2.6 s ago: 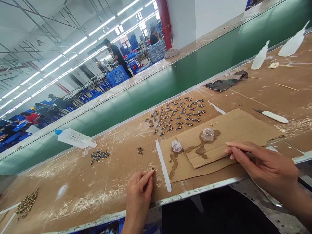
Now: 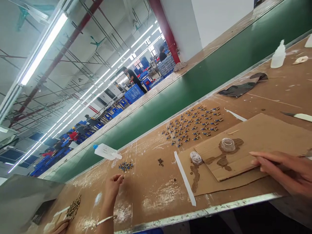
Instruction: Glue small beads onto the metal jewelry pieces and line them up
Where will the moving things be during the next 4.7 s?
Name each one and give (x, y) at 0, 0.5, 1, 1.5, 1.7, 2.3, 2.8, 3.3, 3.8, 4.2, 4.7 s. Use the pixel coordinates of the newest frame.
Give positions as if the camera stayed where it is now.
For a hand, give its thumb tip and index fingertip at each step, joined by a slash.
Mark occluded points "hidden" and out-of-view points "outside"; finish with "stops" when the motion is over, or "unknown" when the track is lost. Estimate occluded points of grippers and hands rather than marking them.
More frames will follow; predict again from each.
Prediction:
small gold and blue metal jewelry piece: (123, 175) (147, 169) (186, 149) (219, 134) (230, 133) (238, 133) (239, 133) (179, 162) (175, 176) stops
left hand: (124, 172)/(123, 175) (146, 171)/(142, 168) (188, 150)/(180, 148) (222, 136)/(212, 135) (233, 134)/(225, 135) (241, 134)/(235, 136) (243, 134)/(236, 136) (181, 164)/(173, 163) (177, 178)/(172, 179) stops
right hand: (261, 164)/(249, 152) (264, 157)/(254, 152) (276, 154)/(264, 148) (290, 149)/(273, 146) (296, 149)/(275, 145) (299, 147)/(275, 144) (302, 147)/(280, 143) (289, 151)/(277, 146) (274, 155)/(266, 149) stops

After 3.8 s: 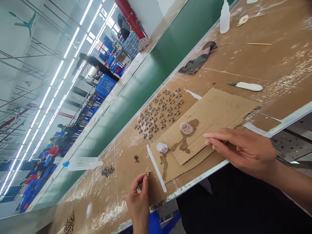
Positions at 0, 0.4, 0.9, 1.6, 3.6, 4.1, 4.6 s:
small gold and blue metal jewelry piece: (147, 174) (147, 173) (148, 172) (149, 171) hidden (178, 219) (148, 183)
right hand: (213, 139)/(205, 136) (214, 139)/(206, 137) (213, 138)/(206, 137) (214, 138)/(205, 137) (187, 217)/(180, 212) (186, 221)/(182, 218) (194, 188)/(186, 190)

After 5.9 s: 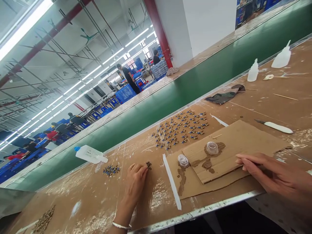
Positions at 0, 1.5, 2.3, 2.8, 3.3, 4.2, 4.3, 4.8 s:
small gold and blue metal jewelry piece: hidden hidden hidden hidden hidden (139, 177) (143, 177) (198, 149)
left hand: (147, 169)/(149, 170) (153, 196)/(159, 186) (149, 193)/(154, 184) (120, 171)/(117, 171) (124, 169)/(122, 168) (139, 180)/(135, 177) (143, 180)/(138, 176) (199, 150)/(192, 149)

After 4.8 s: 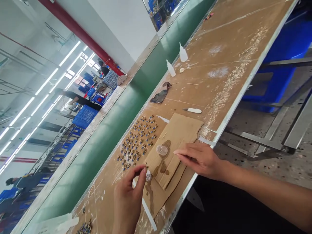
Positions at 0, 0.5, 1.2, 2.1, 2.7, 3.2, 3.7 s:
small gold and blue metal jewelry piece: (147, 168) (157, 148) (160, 147) (149, 160) (134, 217) (135, 213) (135, 212)
left hand: (145, 172)/(144, 170) (157, 149)/(157, 151) (159, 148)/(159, 151) (148, 162)/(147, 164) (132, 223)/(131, 226) (138, 219)/(132, 222) (138, 217)/(132, 220)

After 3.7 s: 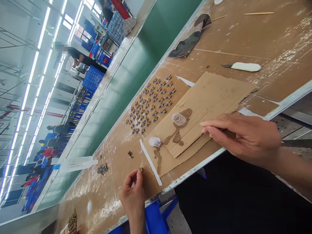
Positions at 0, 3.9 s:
small gold and blue metal jewelry piece: (141, 168) (141, 180)
left hand: (144, 173)/(138, 173) (137, 183)/(139, 178)
right hand: (210, 126)/(201, 127) (201, 169)/(192, 168)

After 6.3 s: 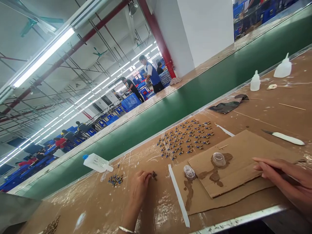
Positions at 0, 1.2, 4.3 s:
left hand: (149, 175)/(152, 176) (167, 196)/(170, 202) (127, 159)/(125, 160)

